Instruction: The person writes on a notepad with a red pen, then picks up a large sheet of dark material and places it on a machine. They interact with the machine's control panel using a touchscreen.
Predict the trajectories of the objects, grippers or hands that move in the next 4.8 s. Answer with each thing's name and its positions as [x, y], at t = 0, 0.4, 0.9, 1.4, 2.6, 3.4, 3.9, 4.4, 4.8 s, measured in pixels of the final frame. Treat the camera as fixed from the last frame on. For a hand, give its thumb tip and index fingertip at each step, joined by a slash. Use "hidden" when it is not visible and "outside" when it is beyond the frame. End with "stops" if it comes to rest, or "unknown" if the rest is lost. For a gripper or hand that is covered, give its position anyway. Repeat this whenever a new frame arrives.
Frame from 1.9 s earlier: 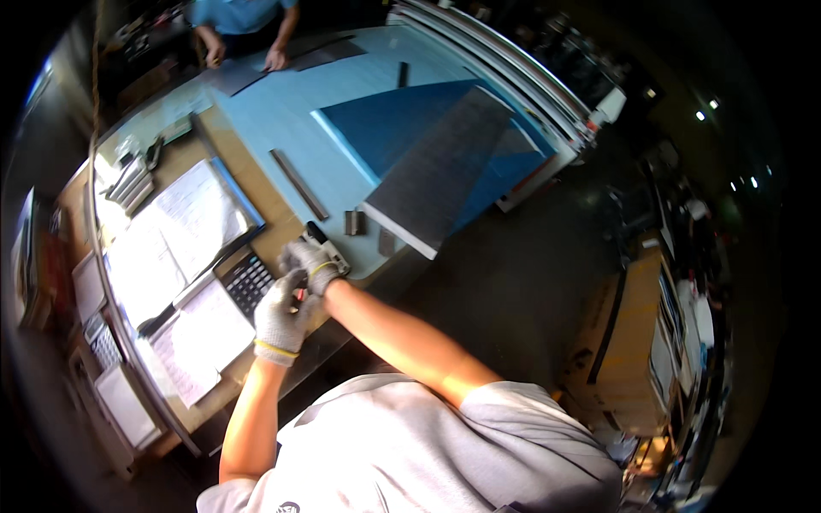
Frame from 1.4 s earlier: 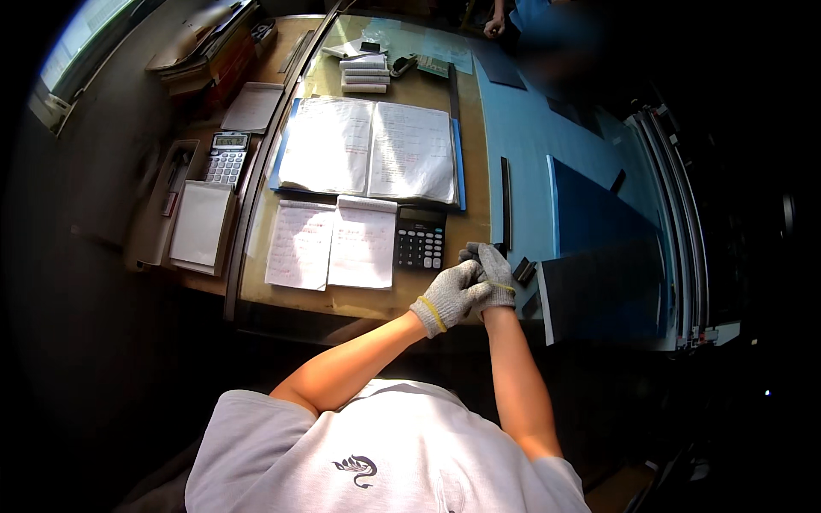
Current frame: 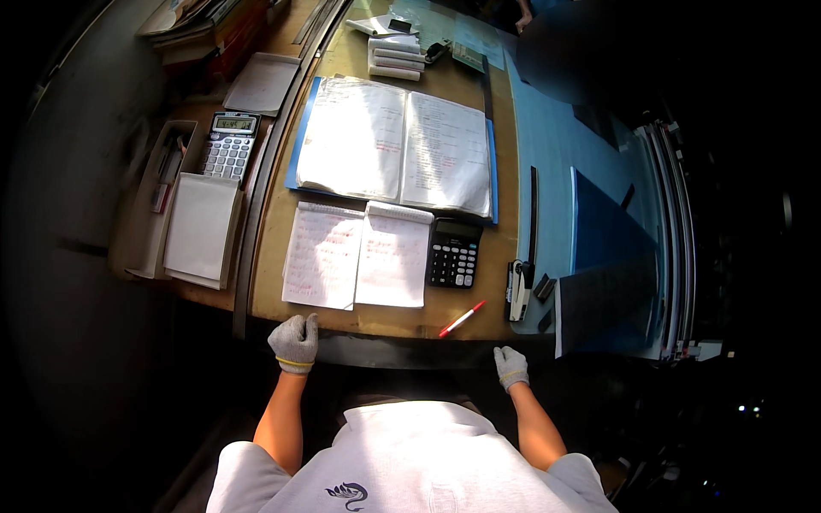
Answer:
left hand: [313, 315]/[303, 335] [313, 314]/[302, 334] [312, 312]/[302, 332] [310, 312]/[301, 332] [310, 311]/[300, 330] [309, 309]/[299, 329] [309, 309]/[300, 328] [307, 308]/[299, 327] [304, 295]/[302, 311]
right hand: [496, 348]/[501, 359] [498, 343]/[502, 356] [500, 340]/[502, 356] [500, 341]/[501, 356] [499, 340]/[501, 355] [498, 340]/[500, 355] [498, 340]/[499, 355] [500, 338]/[500, 352] [522, 330]/[511, 336]

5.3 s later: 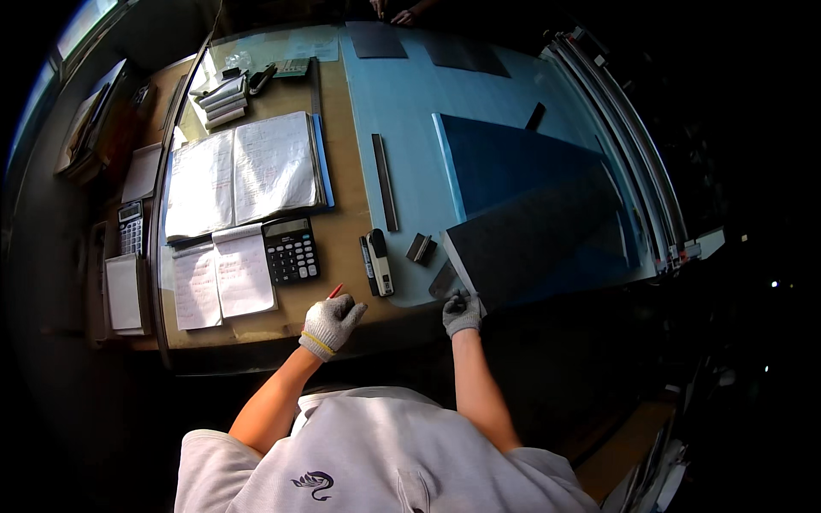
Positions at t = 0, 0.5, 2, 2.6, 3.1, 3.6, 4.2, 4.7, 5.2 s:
large dark grey sheet: [536, 236] [547, 226] [621, 331] [641, 375] [683, 354] [694, 306] [699, 251] [684, 202] [669, 156]
left hand: [361, 306]/[347, 315] [421, 309]/[406, 313] [559, 342]/[551, 328] [622, 328]/[621, 325] [676, 328]/[674, 327] [690, 282]/[688, 282] [689, 215]/[685, 214] [665, 173]/[658, 173] [654, 133]/[649, 131]
right hand: [476, 292]/[463, 289] [518, 293]/[500, 289] [629, 441]/[631, 438] [633, 477]/[633, 476] [660, 440]/[658, 439] [690, 366]/[689, 366] [705, 303]/[704, 304] [696, 221]/[695, 221] [683, 184]/[682, 184]

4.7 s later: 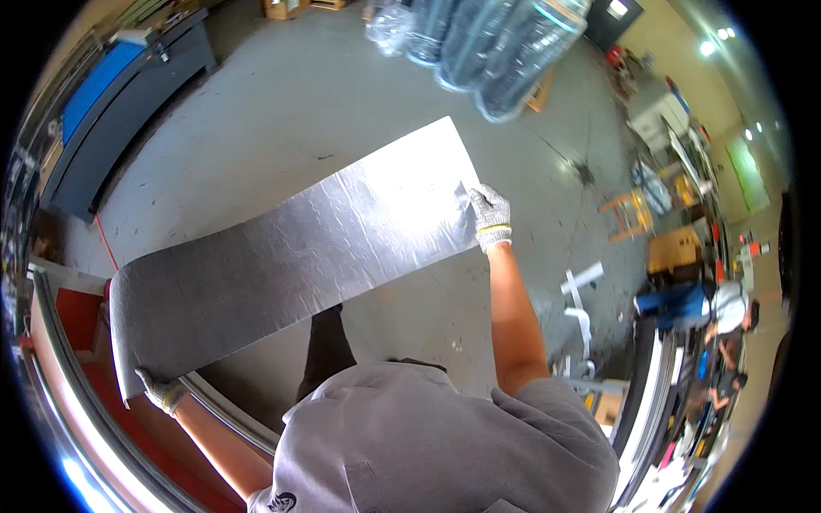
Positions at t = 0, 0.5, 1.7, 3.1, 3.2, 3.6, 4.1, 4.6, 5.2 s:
large dark grey sheet: [301, 259] [205, 127] [97, 73] [94, 102] [95, 101] [95, 103] [102, 97] [105, 79] [106, 76]
left hand: [131, 360]/[142, 348] [103, 200]/[105, 204] [52, 125]/[54, 129] [88, 116]/[82, 119] [88, 116]/[83, 118] [86, 116]/[81, 118] [88, 116]/[82, 118] [120, 74]/[114, 76] [119, 73]/[116, 75]
right hand: [470, 189]/[471, 186] [366, 80]/[367, 81] [145, 36]/[146, 37] [129, 67]/[132, 59] [130, 67]/[133, 59] [130, 68]/[133, 60] [121, 50]/[122, 49] [170, 25]/[172, 25] [170, 26]/[173, 25]

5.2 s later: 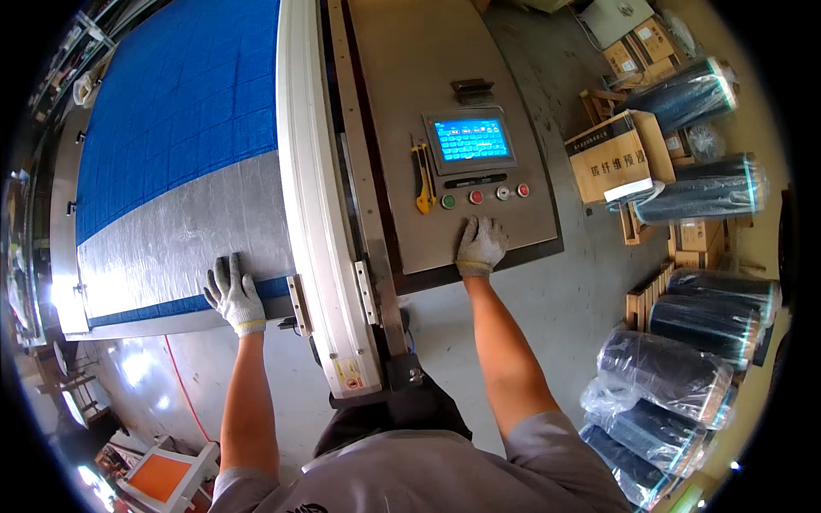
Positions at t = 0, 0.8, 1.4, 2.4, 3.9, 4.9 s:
right hand: [472, 218]/[478, 221] [472, 219]/[477, 221] [481, 160]/[482, 143] [482, 159]/[474, 142] [486, 158]/[475, 141] [487, 179]/[484, 164]

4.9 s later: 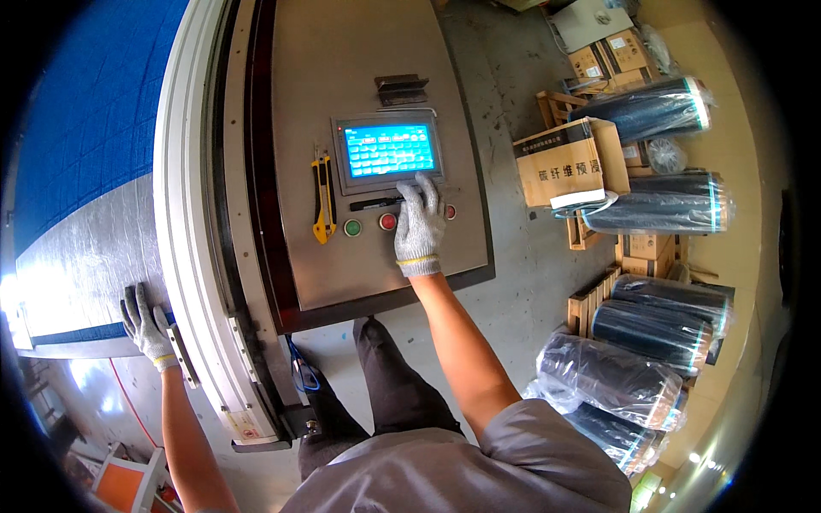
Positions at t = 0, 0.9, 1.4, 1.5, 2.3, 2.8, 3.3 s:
right hand: [406, 199]/[402, 182] [415, 168]/[404, 149] [397, 169]/[386, 147] [396, 167]/[384, 149] [401, 217]/[396, 200] [358, 244]/[362, 224] [361, 241]/[364, 223]

